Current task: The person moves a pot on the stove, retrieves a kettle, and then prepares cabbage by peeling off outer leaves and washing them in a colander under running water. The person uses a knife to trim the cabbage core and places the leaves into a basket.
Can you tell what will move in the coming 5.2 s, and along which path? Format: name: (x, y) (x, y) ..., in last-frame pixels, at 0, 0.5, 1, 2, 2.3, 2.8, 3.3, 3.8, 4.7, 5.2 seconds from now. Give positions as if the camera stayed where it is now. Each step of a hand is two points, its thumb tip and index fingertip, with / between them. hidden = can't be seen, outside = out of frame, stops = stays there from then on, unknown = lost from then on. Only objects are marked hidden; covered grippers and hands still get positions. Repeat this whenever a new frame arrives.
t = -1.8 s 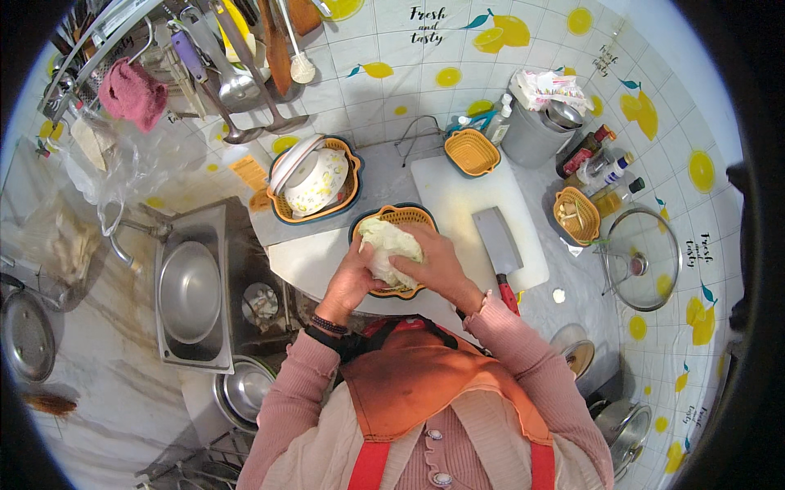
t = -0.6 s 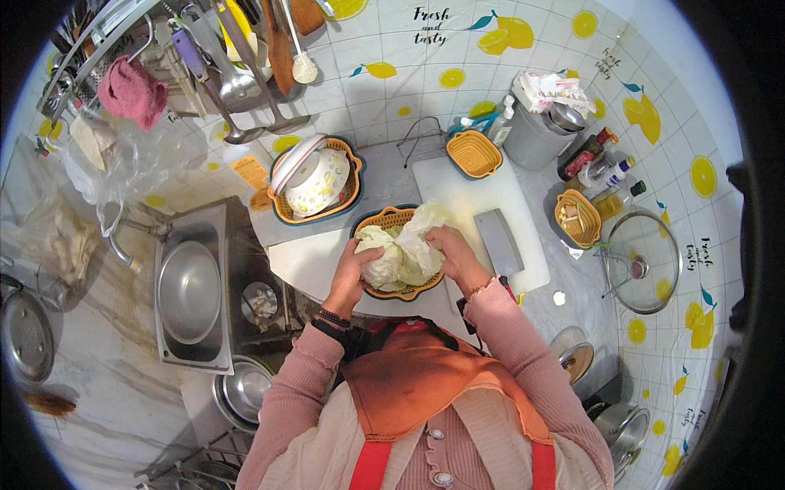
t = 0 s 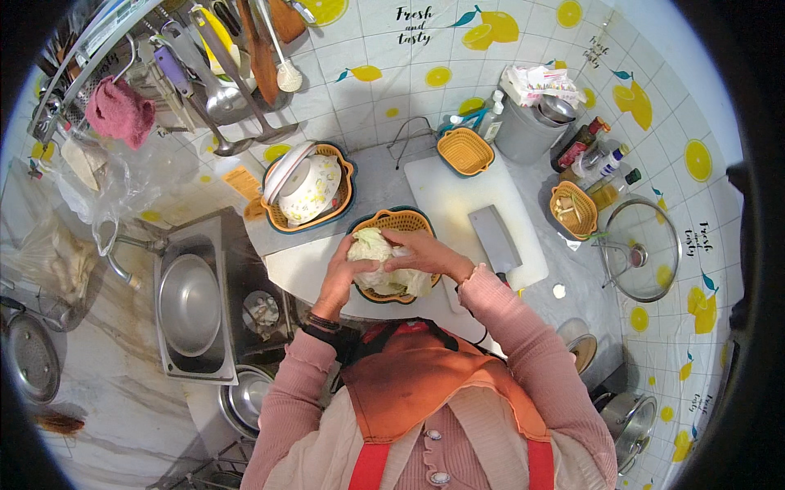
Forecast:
cabbage head: (369, 250) (371, 251) (372, 261) (372, 274) (377, 272) (373, 262) (384, 260) (398, 261) (403, 251) (410, 251)
loose cabbage leaves: (400, 279) (400, 279) (408, 258) (414, 272) (414, 272) (404, 260) hidden hidden hidden hidden
left hand: (374, 262)/(366, 236) (391, 270)/(359, 232) (378, 282)/(364, 241) (358, 283)/(364, 225) (380, 290)/(377, 236) (360, 257)/(362, 244) (348, 242)/(375, 231) (374, 231)/(368, 225) (388, 258)/(395, 229) (381, 236)/(400, 230)
right hand: (385, 270)/(378, 233) (393, 255)/(382, 238) (410, 236)/(408, 231) (388, 242)/(383, 234) (391, 243)/(390, 237) (419, 229)/(423, 217) (385, 291)/(390, 228) (398, 284)/(410, 231) (427, 233)/(417, 227) (428, 238)/(413, 222)

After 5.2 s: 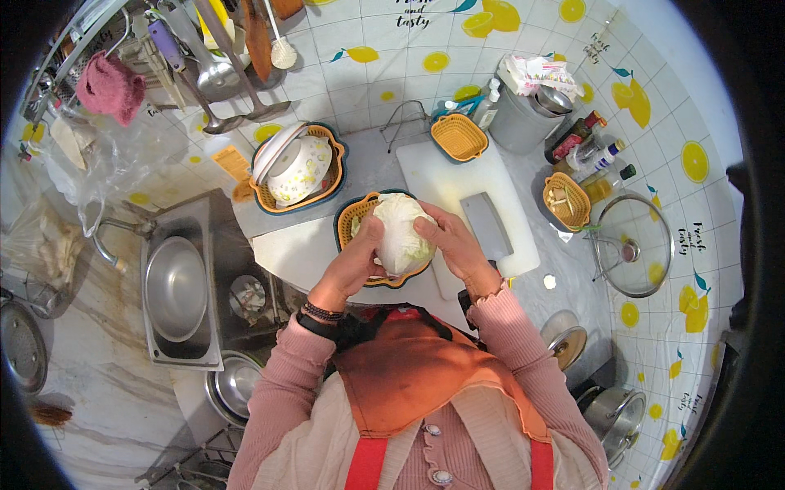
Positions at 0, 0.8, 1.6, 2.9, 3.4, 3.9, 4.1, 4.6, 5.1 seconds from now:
cabbage head: (401, 233) (388, 229) (382, 257) (382, 251) (382, 236) (366, 223) (360, 219) (366, 217) (369, 207)
left hand: (372, 217)/(391, 212) (388, 267)/(375, 199) (380, 308)/(374, 221) (344, 248)/(375, 225) (353, 222)/(381, 214) (338, 208)/(348, 197) (332, 205)/(351, 198) (349, 205)/(349, 198) (342, 199)/(366, 188)
right hand: (421, 220)/(405, 204) (417, 241)/(414, 219) (414, 272)/(424, 245) (407, 239)/(406, 208) (415, 220)/(423, 199) (405, 235)/(411, 214) (404, 234)/(413, 210) (390, 253)/(386, 218) (374, 239)/(393, 216)

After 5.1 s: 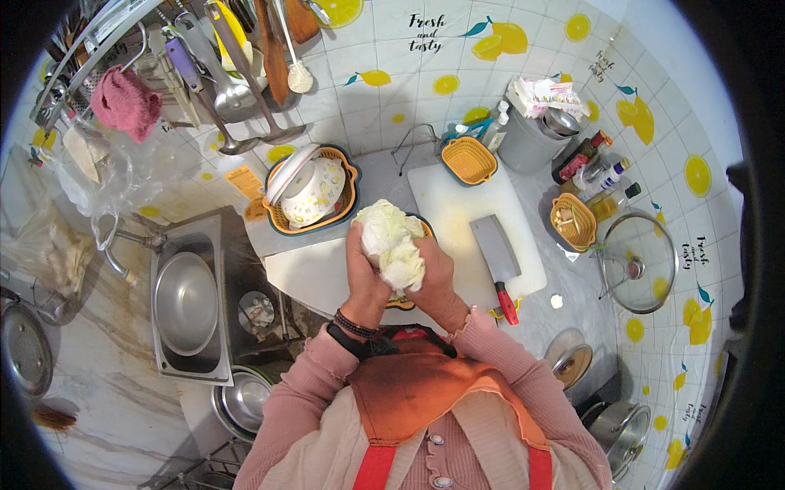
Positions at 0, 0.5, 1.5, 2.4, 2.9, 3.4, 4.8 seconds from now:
cabbage head: (383, 232) (348, 226) (361, 235) (353, 246) (344, 245) (352, 260) (356, 244)
left hand: (357, 224)/(380, 212) (316, 229)/(353, 204) (325, 231)/(360, 215) (312, 235)/(346, 213) (295, 241)/(332, 224) (292, 249)/(344, 226) (320, 232)/(348, 215)
right hand: (388, 264)/(407, 241) (425, 233)/(433, 227) (417, 235)/(414, 222) (400, 249)/(405, 229) (379, 259)/(376, 234) (397, 265)/(387, 251) (388, 276)/(404, 225)

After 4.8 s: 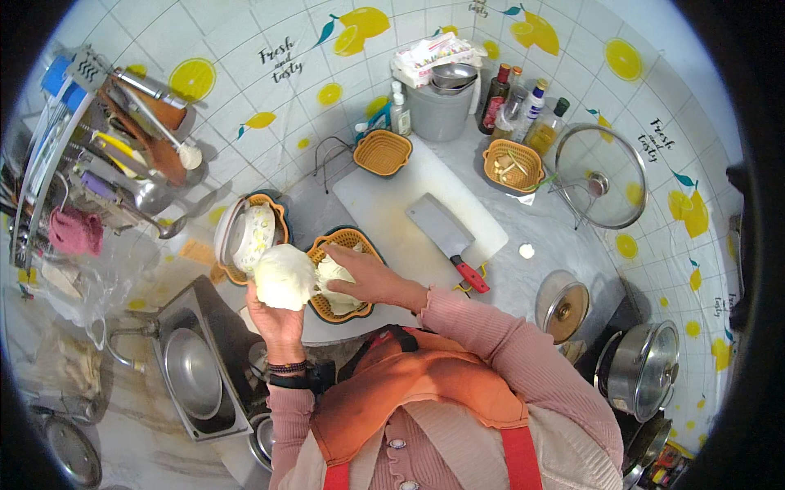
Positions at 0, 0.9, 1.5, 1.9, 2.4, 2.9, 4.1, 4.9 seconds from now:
cabbage head: (285, 277) (448, 215) (403, 155) (379, 151) (386, 151) (445, 157) (469, 160) (469, 160)
orange colander with blue basin: (343, 276) (343, 276) (343, 276) (343, 276) (343, 276) (343, 276) (349, 271) (280, 350)
small orange basket: (383, 152) (383, 152) (383, 152) (382, 148) (388, 149) (446, 155) (465, 159) (465, 159)
loose cabbage leaves: (340, 282) (340, 282) (340, 282) (340, 282) (340, 282) (340, 282) (349, 272) (281, 355)
left hand: (248, 278)/(270, 254) (406, 247)/(402, 233) (395, 267)/(399, 259) (367, 284)/(371, 274) unknown
right hand: (327, 293)/(327, 242) (452, 212)/(452, 207) (397, 172)/(420, 143) (376, 175)/(379, 145) (390, 169)/(374, 155) (450, 178)/(440, 157) (365, 295)/(340, 273) (305, 343)/(274, 342)

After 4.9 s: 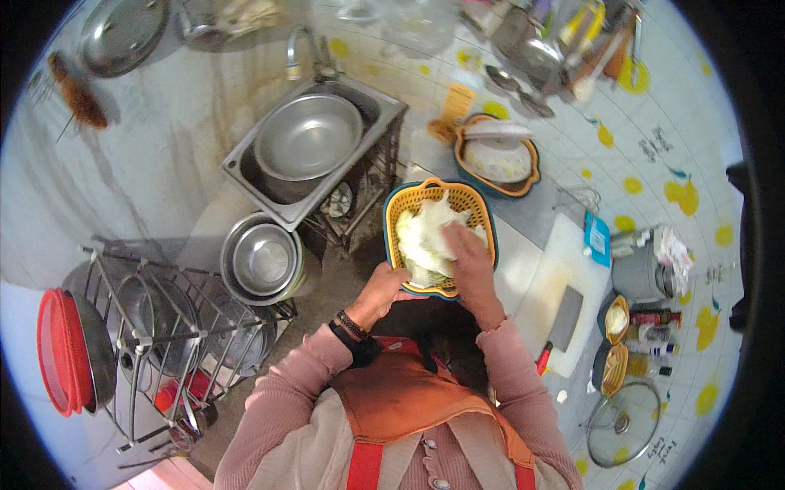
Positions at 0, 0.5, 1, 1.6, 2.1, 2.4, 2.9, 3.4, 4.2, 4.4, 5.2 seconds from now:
orange colander with blue basin: (439, 238) (298, 201) (300, 137) (298, 118) (298, 112) (296, 109) (298, 99) stops
loose cabbage leaves: (433, 240) (291, 203) (301, 139) (299, 119) (298, 113) (297, 111) (299, 102) stops
left hand: (411, 273)/(419, 266) (304, 240)/(316, 229) (294, 177)/(305, 175) (295, 156)/(306, 157) (296, 150)/(307, 151) (294, 147)/(306, 147) (293, 132)/(303, 133) stops
right hand: (453, 258)/(445, 229) (331, 215)/(316, 194) (346, 81)/(352, 80) (350, 82)/(356, 93) (349, 79)/(355, 87) (351, 76)/(359, 74) (377, 144)/(379, 133) (381, 152)/(384, 141) (378, 155)/(380, 143) stops

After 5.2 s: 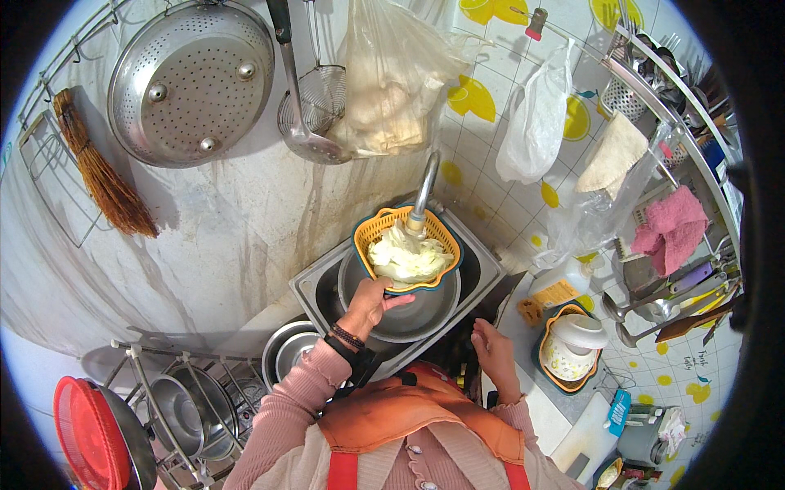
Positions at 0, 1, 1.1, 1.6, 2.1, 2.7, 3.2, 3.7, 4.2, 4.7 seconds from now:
right hand: (474, 337)/(478, 321) (445, 297)/(449, 274) (443, 297)/(446, 277) (443, 298)/(446, 280) (443, 300)/(447, 281) stops

